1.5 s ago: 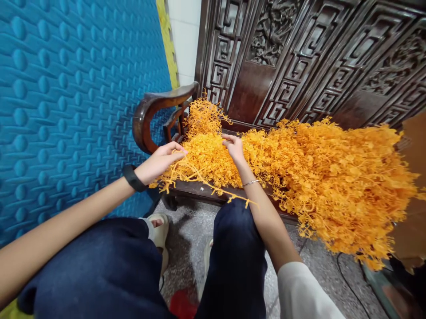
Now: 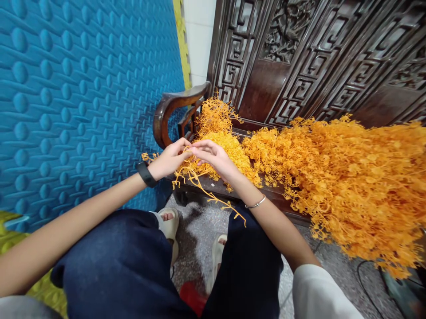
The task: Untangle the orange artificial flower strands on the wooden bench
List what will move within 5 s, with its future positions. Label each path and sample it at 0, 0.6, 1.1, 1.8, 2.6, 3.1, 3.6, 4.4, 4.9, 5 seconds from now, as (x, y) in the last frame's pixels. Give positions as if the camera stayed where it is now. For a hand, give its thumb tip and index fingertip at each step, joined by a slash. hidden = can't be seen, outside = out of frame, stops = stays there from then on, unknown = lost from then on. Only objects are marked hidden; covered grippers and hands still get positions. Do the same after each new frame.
orange branching artificial flower stem: (194, 180) (187, 189) (182, 179) (193, 181) (199, 177) (189, 184) (197, 179) (194, 174) (193, 160) (196, 161)
left hand: (197, 150)/(193, 152) (201, 144)/(193, 156) (181, 134)/(178, 148) (191, 138)/(193, 148) (197, 145)/(195, 148) (200, 145)/(190, 149) (203, 146)/(191, 154) (190, 148)/(184, 154) (192, 146)/(187, 148) (193, 146)/(188, 148)
right hand: (193, 154)/(195, 148) (203, 147)/(210, 139) (237, 139)/(240, 137) (203, 141)/(204, 147) (186, 155)/(200, 149) (186, 157)/(193, 155) (198, 156)/(203, 155) (229, 141)/(235, 139) (213, 140)/(213, 142) (207, 142)/(205, 147)

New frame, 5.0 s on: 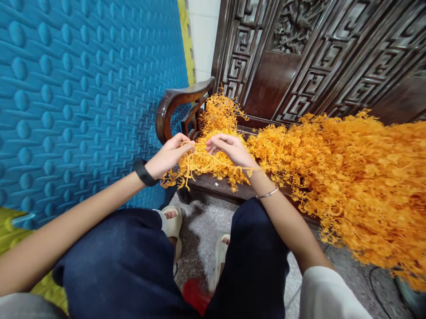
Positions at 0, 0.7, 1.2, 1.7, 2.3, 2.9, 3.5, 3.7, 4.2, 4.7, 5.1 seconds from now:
orange branching artificial flower stem: (200, 160) (197, 175) (197, 174) (193, 182) (190, 174) (198, 153) (196, 160) (198, 157) (181, 154) (188, 160) (196, 165)
left hand: (197, 144)/(191, 147) (194, 143)/(188, 147) (198, 140)/(189, 143) (205, 155)/(197, 157) (198, 153)/(191, 157) (203, 150)/(194, 149) (197, 144)/(189, 148) (183, 132)/(178, 137) (178, 137)/(176, 143) (195, 140)/(191, 147) (202, 149)/(206, 158)
right hand: (211, 141)/(209, 145) (186, 175)/(195, 169) (198, 150)/(205, 150) (201, 149)/(202, 146) (252, 127)/(252, 127) (222, 139)/(224, 134) (186, 154)/(198, 155) (184, 158)/(199, 164) (227, 137)/(233, 140) (223, 135)/(226, 133) (210, 145)/(206, 151)

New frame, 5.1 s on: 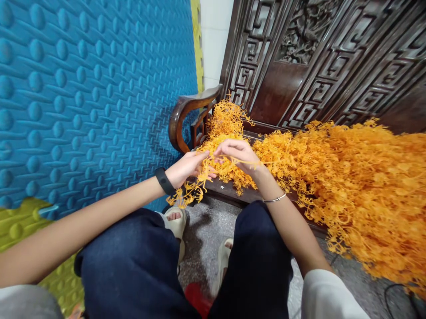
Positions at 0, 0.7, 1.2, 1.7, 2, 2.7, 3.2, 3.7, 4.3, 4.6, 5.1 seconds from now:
orange branching artificial flower stem: (205, 167) (208, 181) (213, 174) (216, 184) (207, 163) (219, 160) (195, 132) (193, 173) (192, 175) (196, 181) (205, 160)
left hand: (211, 152)/(215, 160) (207, 149)/(214, 157) (216, 148)/(211, 158) (216, 168)/(211, 167) (219, 155)/(211, 161) (214, 144)/(207, 158) (192, 132)/(190, 144) (212, 157)/(205, 166) (217, 152)/(213, 163) (225, 155)/(217, 168) (227, 143)/(225, 155)
right hand: (220, 148)/(215, 154) (203, 174)/(207, 169) (209, 164)/(214, 162) (219, 155)/(222, 152) (212, 161)/(215, 159) (214, 157)/(222, 161) (227, 161)/(228, 163) (241, 142)/(236, 137) (208, 167)/(208, 170) (205, 178)/(199, 171) (214, 152)/(222, 148)

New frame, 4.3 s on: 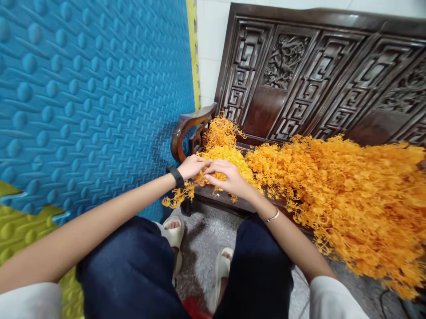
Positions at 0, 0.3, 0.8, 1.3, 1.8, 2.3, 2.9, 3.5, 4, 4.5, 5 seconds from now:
orange branching artificial flower stem: (192, 183) (195, 188) (203, 170) (211, 171) (215, 171) (218, 162) (217, 143) (233, 140) (242, 156) (228, 150) (219, 166)
left hand: (213, 163)/(210, 172) (220, 165)/(213, 177) (221, 156)/(220, 166) (222, 162)/(212, 170) (223, 159)/(214, 167) (226, 157)/(220, 158) (211, 137)/(208, 138) (219, 151)/(216, 142) (223, 150)/(216, 150) (221, 154)/(207, 151) (224, 158)/(204, 160)
right hand: (206, 176)/(205, 179) (203, 186)/(197, 180) (211, 163)/(217, 160) (221, 153)/(227, 159) (248, 146)/(251, 152) (241, 155)/(243, 153) (234, 154)/(235, 148) (252, 146)/(252, 139) (234, 157)/(235, 140) (230, 148)/(221, 150) (215, 167)/(220, 163)

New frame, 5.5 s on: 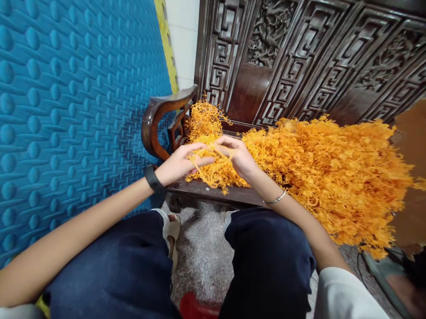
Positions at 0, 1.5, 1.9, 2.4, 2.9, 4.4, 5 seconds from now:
orange branching artificial flower stem: (209, 159) (220, 176) (218, 178) (223, 180) (209, 197) (181, 197) (183, 193)
left hand: (217, 162)/(212, 156) (204, 157)/(211, 144) (194, 160)/(208, 134) (196, 141)/(192, 119) (206, 144)/(200, 155) (199, 165)/(195, 169) (201, 164)/(191, 171)
right hand: (213, 147)/(217, 150) (222, 141)/(222, 142) (220, 141)/(219, 132) (215, 137)/(220, 137) (208, 150)/(216, 149) (213, 140)/(217, 133) (199, 154)/(204, 155)

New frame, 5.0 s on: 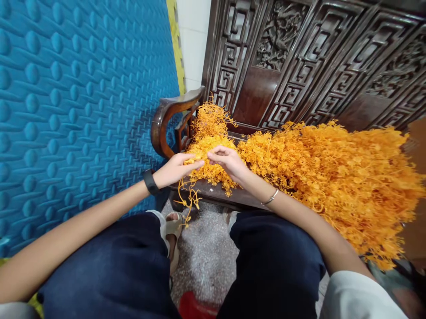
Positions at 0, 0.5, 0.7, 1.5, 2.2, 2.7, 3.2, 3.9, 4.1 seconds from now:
orange branching artificial flower stem: (189, 193) (197, 189) (199, 186) (185, 197) (196, 190) (204, 186) (208, 190) (184, 196) (184, 195)
left hand: (207, 165)/(197, 172) (214, 159)/(205, 165) (215, 153)/(208, 159) (213, 164)/(205, 177) (204, 166)/(199, 176) (208, 155)/(203, 163) (210, 154)/(206, 165) (204, 166)/(193, 181) (206, 170)/(194, 183)
right hand: (206, 156)/(210, 156) (214, 144)/(221, 150) (214, 138)/(221, 145) (211, 129)/(210, 133) (211, 156)/(216, 155) (213, 144)/(217, 142) (220, 128)/(221, 129) (214, 135)/(216, 136) (213, 140)/(216, 137)

